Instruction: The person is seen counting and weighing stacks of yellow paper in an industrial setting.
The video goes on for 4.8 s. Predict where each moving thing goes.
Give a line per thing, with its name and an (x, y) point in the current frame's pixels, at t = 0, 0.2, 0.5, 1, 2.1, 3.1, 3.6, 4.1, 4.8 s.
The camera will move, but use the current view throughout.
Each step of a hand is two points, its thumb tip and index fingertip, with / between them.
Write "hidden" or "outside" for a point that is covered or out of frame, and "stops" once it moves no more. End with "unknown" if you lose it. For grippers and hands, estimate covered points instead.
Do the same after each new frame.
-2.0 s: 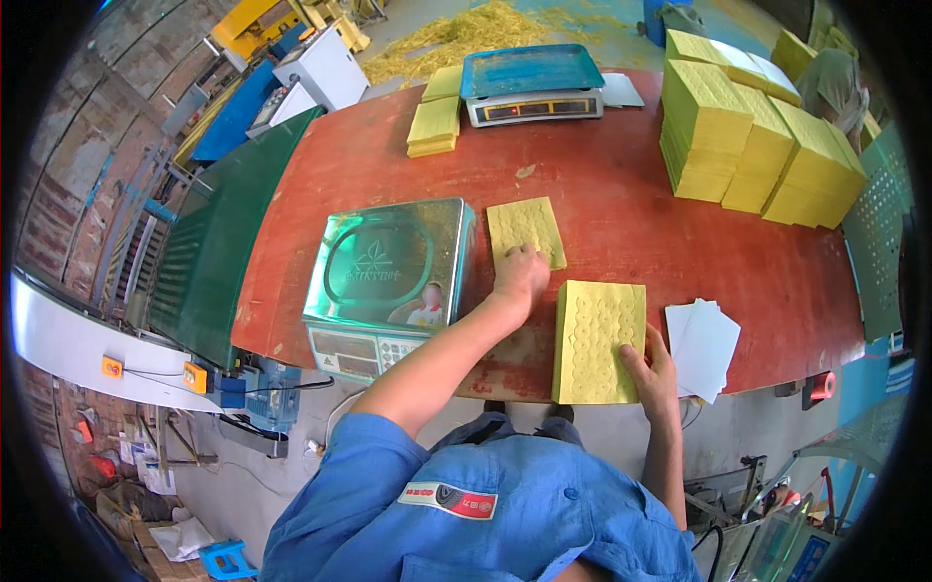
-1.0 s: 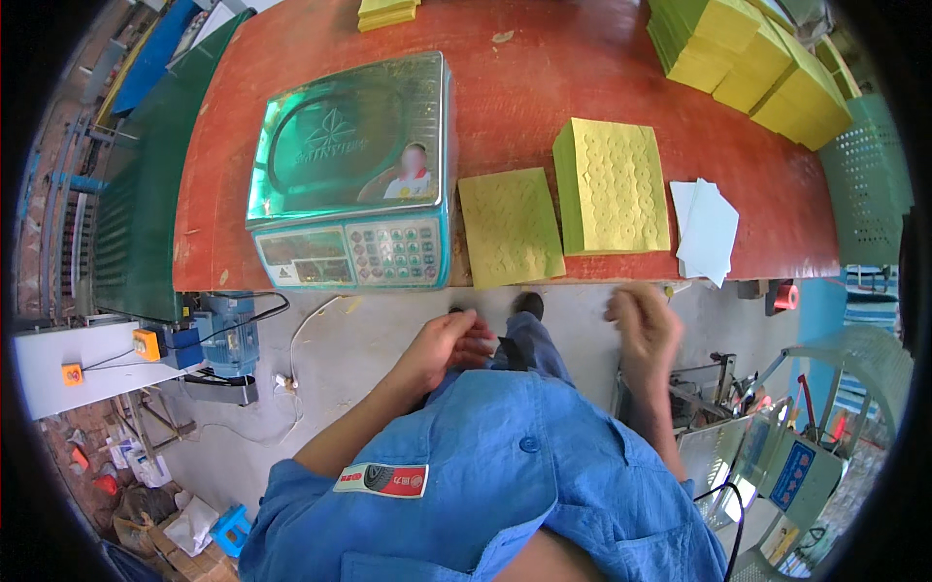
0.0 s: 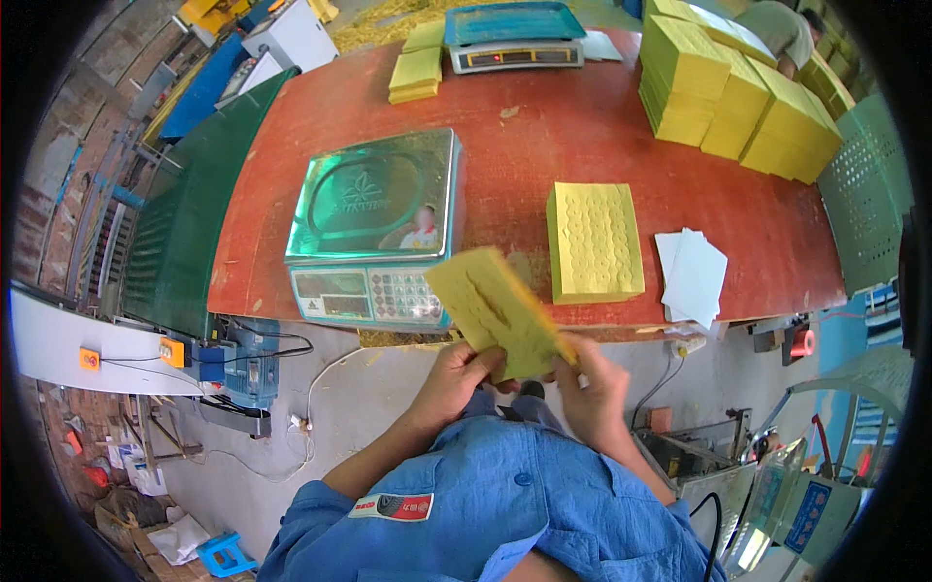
thin sheaf of yellow paper: (498, 313) (528, 199) (527, 147) (543, 164) stops
thick stack of yellow embossed paper: (415, 76) (415, 76) (415, 76) (415, 76) (386, 108) (258, 298) (245, 285) (261, 263) (247, 255)
left hand: (494, 346)/(506, 339) (443, 301)/(463, 289) (313, 249)/(332, 238) (305, 158)/(315, 163) (377, 120)/(369, 125) (262, 318)/(272, 322) (258, 303)/(253, 280) (265, 282)/(262, 255) (264, 289)/(254, 262)
right hand: (555, 351)/(553, 337) (575, 250)/(565, 243) (541, 177)/(553, 152) (426, 146)/(424, 128) (402, 114)/(417, 107) (272, 301)/(282, 277) (266, 295)/(264, 254) (288, 278)/(285, 243) (270, 269)/(277, 222)

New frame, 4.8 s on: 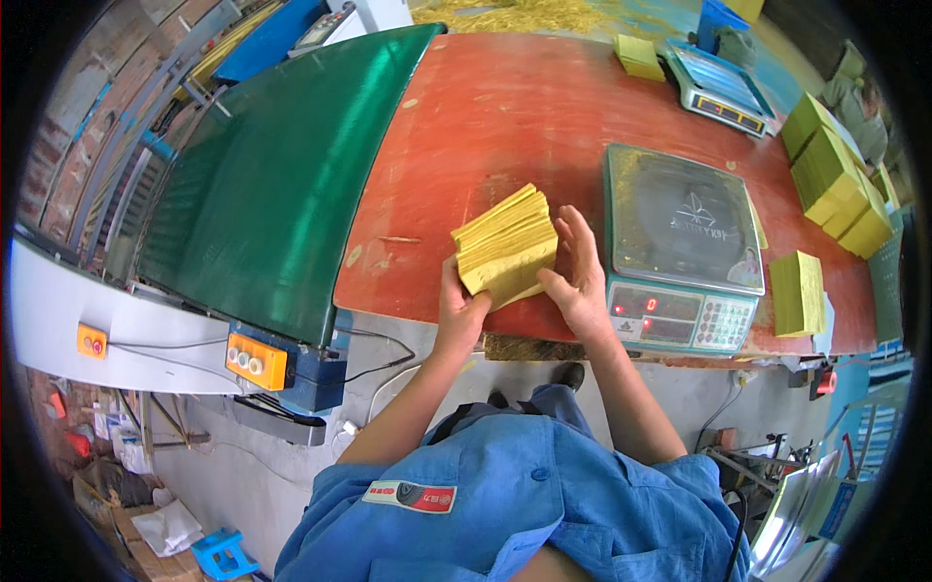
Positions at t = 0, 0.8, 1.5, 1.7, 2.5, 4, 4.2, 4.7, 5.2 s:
thick stack of yellow embossed paper: (505, 244) (499, 257) (500, 254) (501, 257) (495, 263) (819, 280) (815, 282) (816, 285) (826, 290)
left hand: (484, 294)/(473, 252) (473, 289)/(462, 238) (475, 294)/(468, 244) (475, 294)/(469, 245) (443, 290)/(440, 249) (792, 272)/(775, 261) (786, 270)/(770, 261) (786, 274)/(773, 268) (794, 281)/(779, 278)
right hand: (545, 272)/(570, 210) (519, 282)/(541, 229) (517, 285)/(547, 225) (525, 288)/(551, 228) (501, 288)/(517, 269) (815, 274)/(800, 283) (811, 279)/(798, 286) (812, 287)/(800, 289) (816, 294)/(804, 293)

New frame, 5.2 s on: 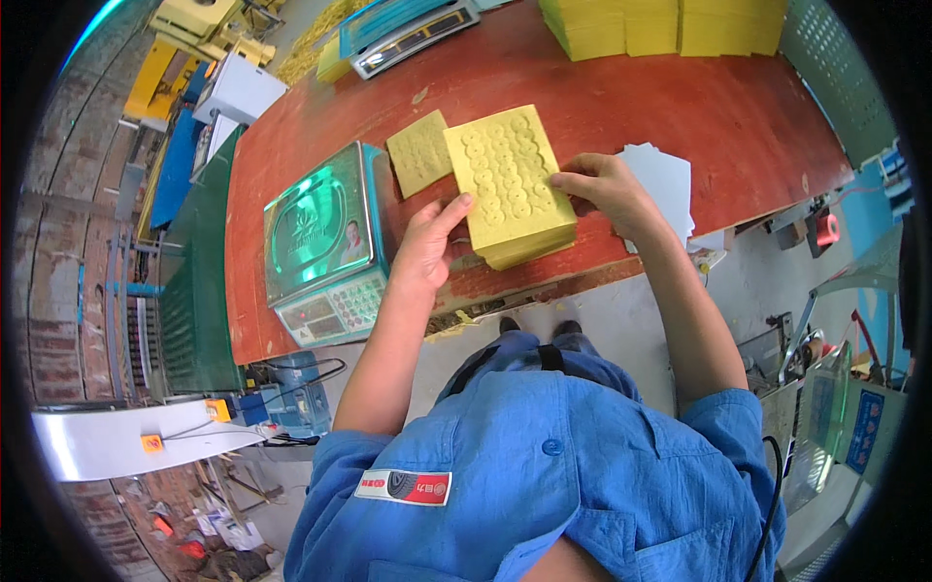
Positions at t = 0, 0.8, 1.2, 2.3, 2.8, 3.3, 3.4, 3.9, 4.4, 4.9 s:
thick stack of yellow embossed paper: (530, 255) (530, 255) (511, 252) (509, 256) (539, 268) (523, 287) (522, 276) (515, 255) (528, 206) (538, 244)
thick stack of yellow embossed paper: (510, 179) (503, 185) (499, 179) (490, 190) (484, 251) (463, 265) (463, 262) (449, 261) (448, 211) (466, 249)
left hand: (468, 196)/(473, 196) (458, 206)/(465, 200) (450, 212)/(463, 202) (463, 182)/(473, 185) (465, 240)/(480, 237) (437, 255)/(445, 223) (433, 260)/(445, 231) (429, 247)/(447, 250) (392, 215)/(444, 206) (429, 263)/(448, 243)
right hand: (555, 177)/(557, 179) (574, 182)/(571, 185) (560, 236)/(565, 197) (546, 179)/(542, 159) (584, 297)/(571, 295) (528, 308)/(530, 283) (518, 303)/(526, 277) (521, 268)/(547, 235) (577, 214)/(546, 201) (583, 265)/(570, 268)

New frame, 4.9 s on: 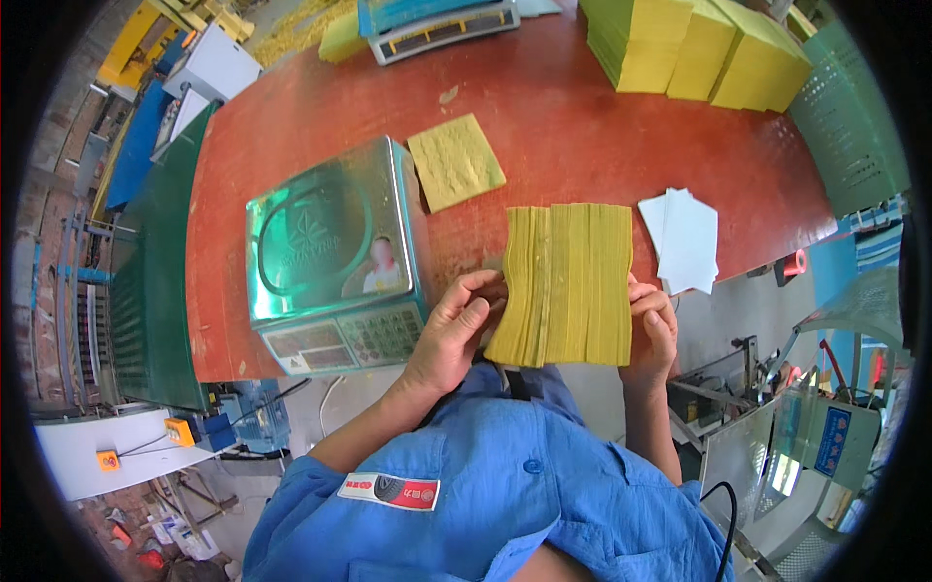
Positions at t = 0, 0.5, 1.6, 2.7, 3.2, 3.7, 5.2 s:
thick stack of yellow embossed paper: (594, 284) (600, 289) (635, 271) (604, 244) (605, 264) (569, 200) (557, 190)
thick stack of yellow embossed paper: (526, 285) (531, 302) (552, 273) (536, 257) (548, 278) (528, 235) (475, 235)
left hand: (481, 299)/(498, 274) (503, 329)/(503, 291) (522, 257)/(514, 200) (499, 251)/(520, 252) (536, 268)/(548, 258) (513, 218)/(544, 205) (291, 322)/(312, 322)
right hand: (648, 313)/(634, 314) (657, 307)/(638, 307) (643, 244)/(625, 237) (628, 239)/(609, 219) (631, 272)/(630, 230) (580, 244)/(567, 199) (369, 302)/(344, 289)

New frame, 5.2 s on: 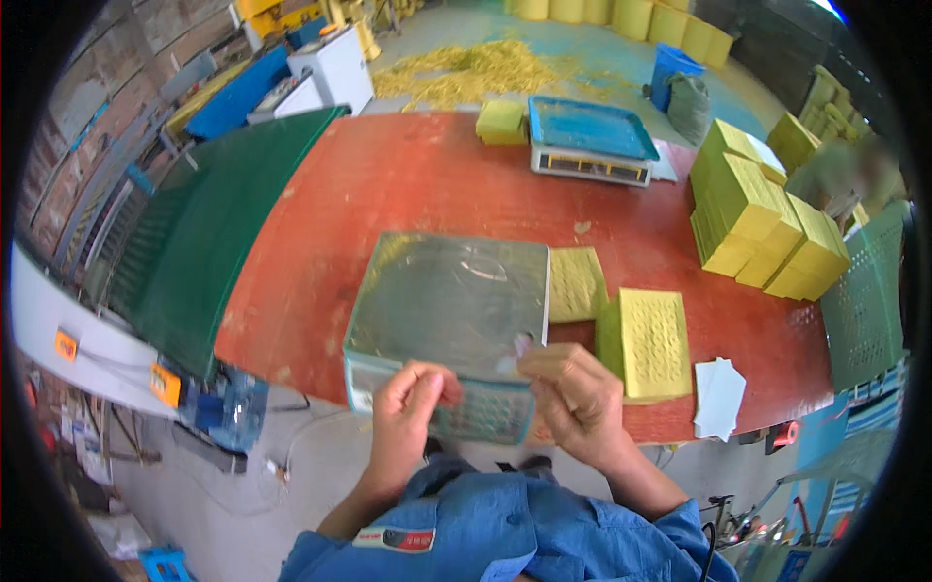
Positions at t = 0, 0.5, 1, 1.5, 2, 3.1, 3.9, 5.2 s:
thick stack of yellow embossed paper: (502, 122) (502, 122) (501, 127) (432, 159) (294, 270) (266, 357) (264, 348) (253, 352)
left hand: (436, 374)/(452, 382) (431, 256)/(436, 223) (420, 287)/(429, 261) (358, 269)/(368, 259) (273, 338)/(273, 327) (273, 359)/(284, 346) (266, 351)/(279, 344) (245, 339)/(263, 324)
right hand: (540, 387)/(531, 370) (462, 200)/(460, 190) (509, 131)/(527, 131) (447, 171)/(457, 163) (318, 280)/(329, 265) (264, 383)/(284, 342) (276, 363)/(300, 337) (270, 367)/(295, 344)

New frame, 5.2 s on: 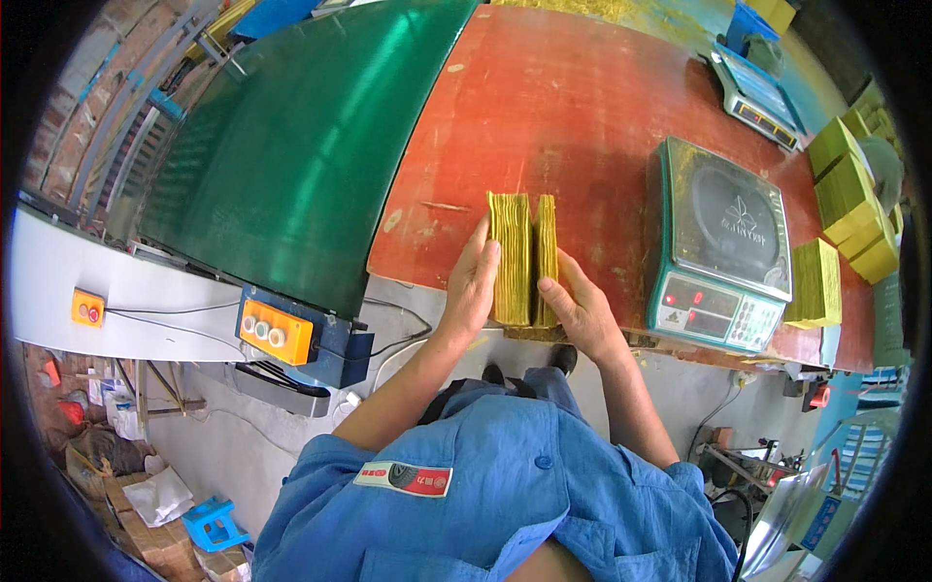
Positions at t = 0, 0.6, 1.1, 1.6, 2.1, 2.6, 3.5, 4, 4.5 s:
thick stack of yellow embossed paper: (821, 284) (821, 284) (821, 284) (821, 284) (821, 284) (821, 284) (821, 284) (810, 351) (802, 339)
thick stack of yellow embossed paper: (801, 285) (801, 285) (801, 285) (801, 285) (801, 285) (801, 285) (801, 285) (794, 354) (786, 349)
thick stack of yellow embossed paper: (521, 259) (558, 263) (565, 267) (553, 241) (613, 294) (768, 357) (832, 240) (810, 289) (795, 282)
left hand: (493, 240)/(502, 219) (529, 269)/(519, 238) (514, 264)/(516, 238) (540, 248)/(524, 200) (580, 309)/(587, 274) (755, 374)/(745, 337) (834, 235)/(825, 219) (819, 294)/(805, 270) (806, 283)/(790, 264)
right hand: (541, 279)/(553, 247) (576, 272)/(600, 236) (595, 291)/(597, 246) (572, 258)/(596, 212) (632, 321)/(670, 277) (779, 391)/(781, 357) (811, 322)/(809, 309) (785, 374)/(779, 367) (796, 369)/(780, 361)

